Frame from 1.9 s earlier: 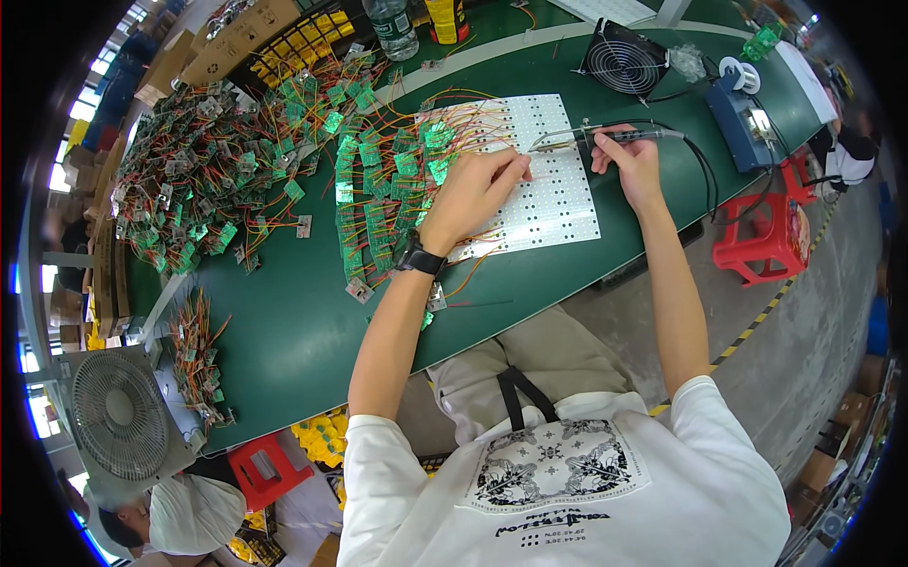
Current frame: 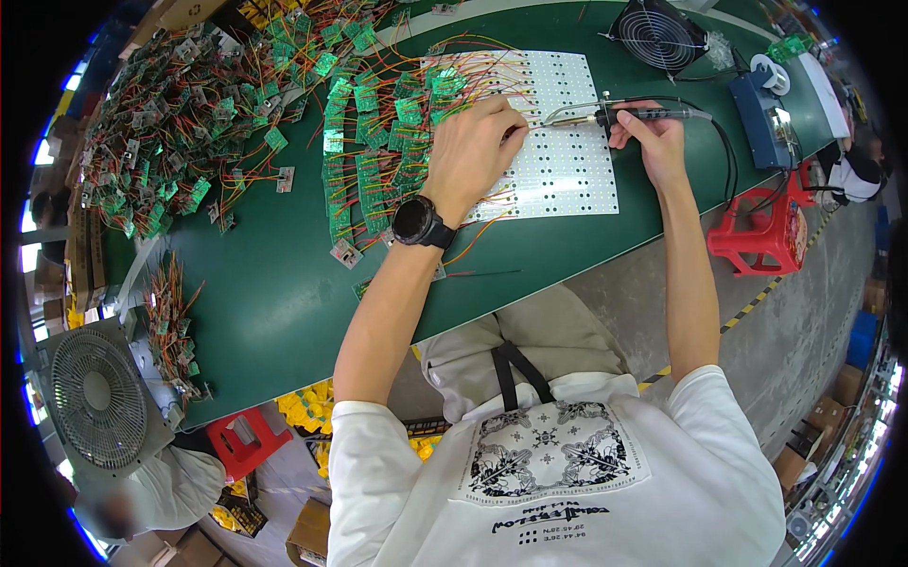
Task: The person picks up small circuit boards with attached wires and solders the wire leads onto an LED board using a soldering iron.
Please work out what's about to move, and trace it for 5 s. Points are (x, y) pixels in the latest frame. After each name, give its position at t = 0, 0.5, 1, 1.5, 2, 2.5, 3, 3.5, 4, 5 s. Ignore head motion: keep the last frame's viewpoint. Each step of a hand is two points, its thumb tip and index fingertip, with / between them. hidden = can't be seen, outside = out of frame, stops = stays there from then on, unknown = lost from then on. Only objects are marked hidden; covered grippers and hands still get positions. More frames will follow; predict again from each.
small wired circuit board: (285, 180) (285, 180) (285, 180) (290, 210) (295, 237) (323, 246) (344, 226) hidden hidden hidden
left hand: (523, 132)/(516, 127) (522, 133)/(515, 128) (520, 129)/(513, 125) (280, 162)/(259, 190) (275, 236)/(281, 227) (303, 237)/(316, 229) (316, 193)/(327, 182) (531, 129)/(532, 124) (518, 141)/(515, 135) (516, 140)/(514, 137)

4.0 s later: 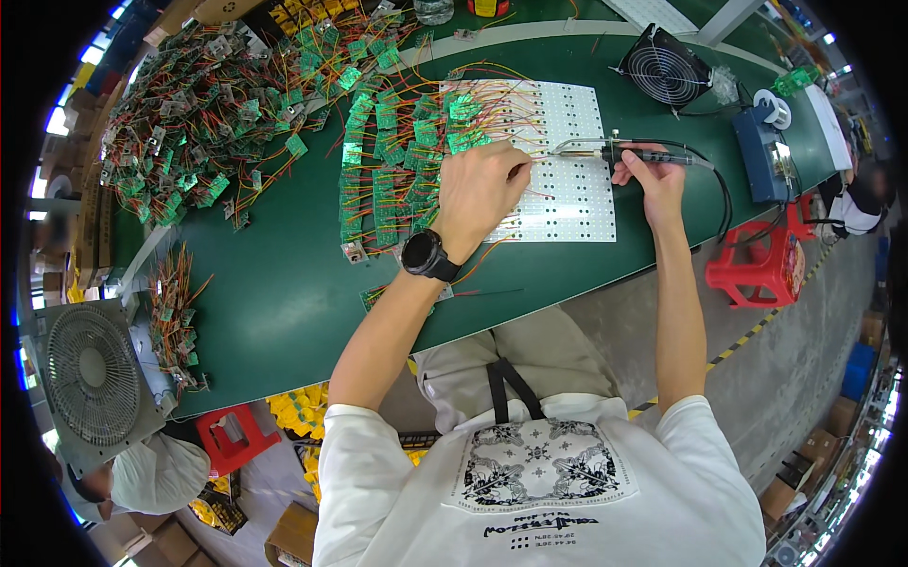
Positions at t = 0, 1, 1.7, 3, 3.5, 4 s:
left hand: (526, 169)/(524, 163) (525, 168)/(522, 165) (545, 163)/(538, 159) stops

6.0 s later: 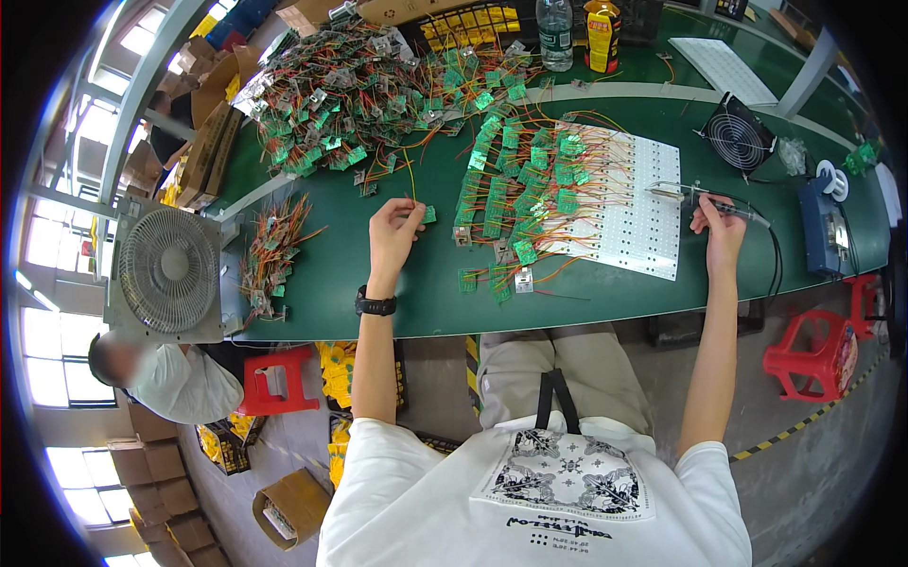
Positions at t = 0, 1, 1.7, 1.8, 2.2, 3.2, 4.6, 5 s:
small wired circuit board: (427, 214) hidden (425, 219) (418, 232) hidden hidden hidden hidden
left hand: (423, 208)/(419, 209) (457, 163)/(454, 156) (419, 201)/(413, 195) (414, 210)/(412, 209) (478, 198)/(486, 186) (612, 214)/(609, 211) stops
right hand: (704, 199)/(702, 195) (703, 200)/(703, 196) (704, 198)/(702, 195) (706, 199)/(704, 196) (707, 207)/(703, 201) (697, 216)/(696, 207) stops

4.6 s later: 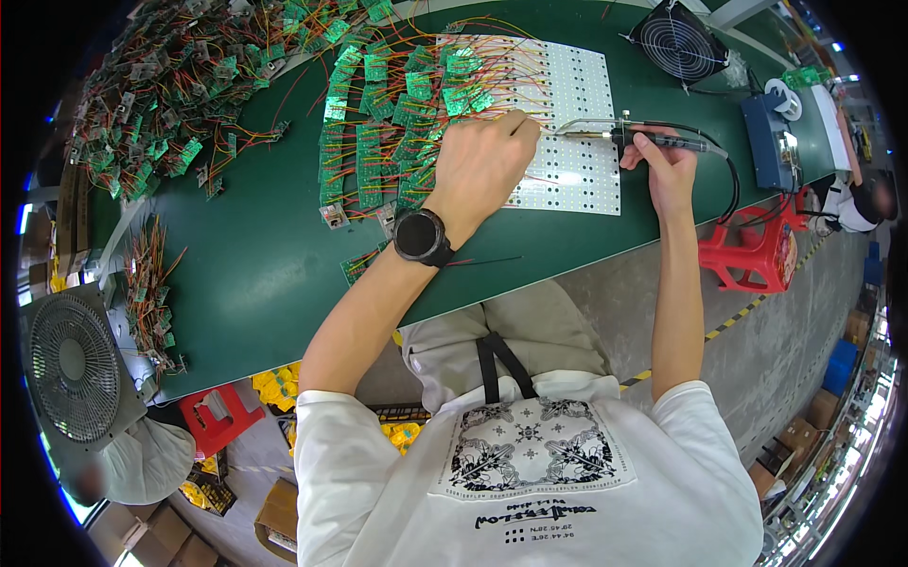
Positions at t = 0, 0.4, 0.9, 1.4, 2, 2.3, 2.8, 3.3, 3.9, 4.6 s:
left hand: (533, 138)/(525, 137) (532, 138)/(524, 137) (533, 139)/(525, 135) (550, 168)/(528, 174) (542, 156)/(533, 152) (534, 152)/(527, 146) (529, 150)/(524, 144) (530, 149)/(524, 144) (533, 151)/(527, 146) (303, 111)/(288, 139)

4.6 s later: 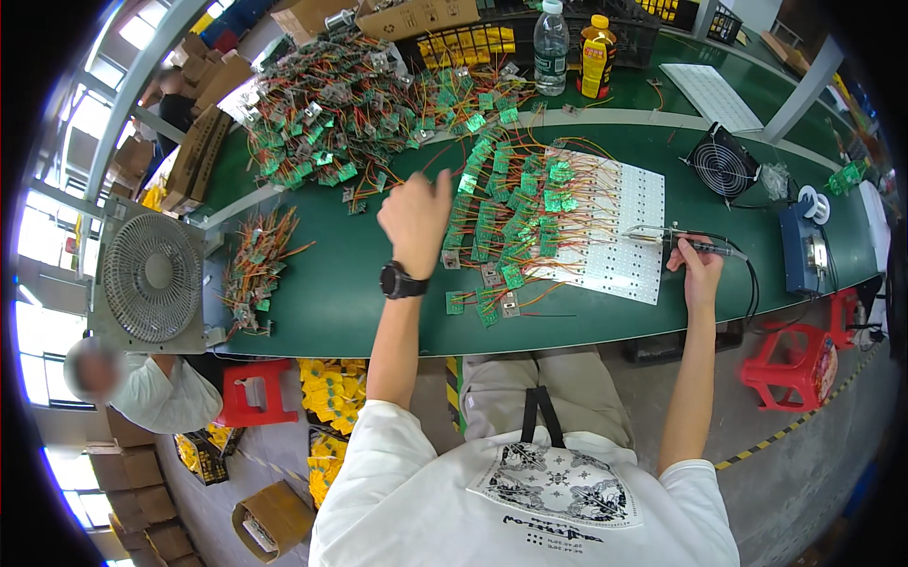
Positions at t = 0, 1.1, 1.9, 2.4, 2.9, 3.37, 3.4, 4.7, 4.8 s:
left hand: (447, 177)/(429, 193) (529, 238)/(534, 230) (592, 248)/(590, 244) (591, 246)/(589, 242) (591, 245)/(590, 243) (592, 246)/(590, 243) (592, 246)/(590, 243) (604, 250)/(596, 249) (601, 250)/(595, 247)

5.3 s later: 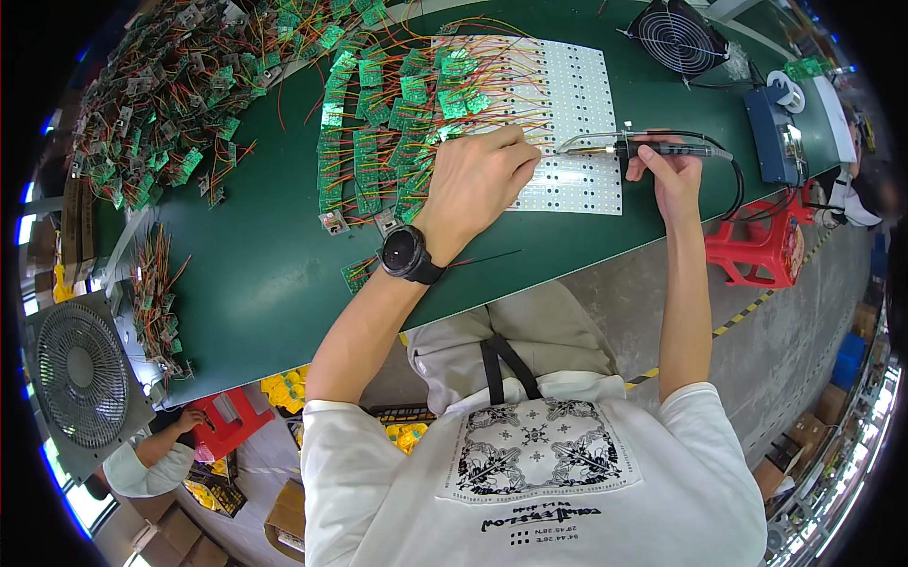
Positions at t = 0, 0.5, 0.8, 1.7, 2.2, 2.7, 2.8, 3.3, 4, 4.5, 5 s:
small wired circuit board: hidden hidden hidden (189, 213) (219, 215) (245, 216) (248, 213) (271, 233) (276, 257) (279, 274) (269, 292)
small wired circuit board: hidden hidden hidden hidden (236, 158) (291, 189) stops

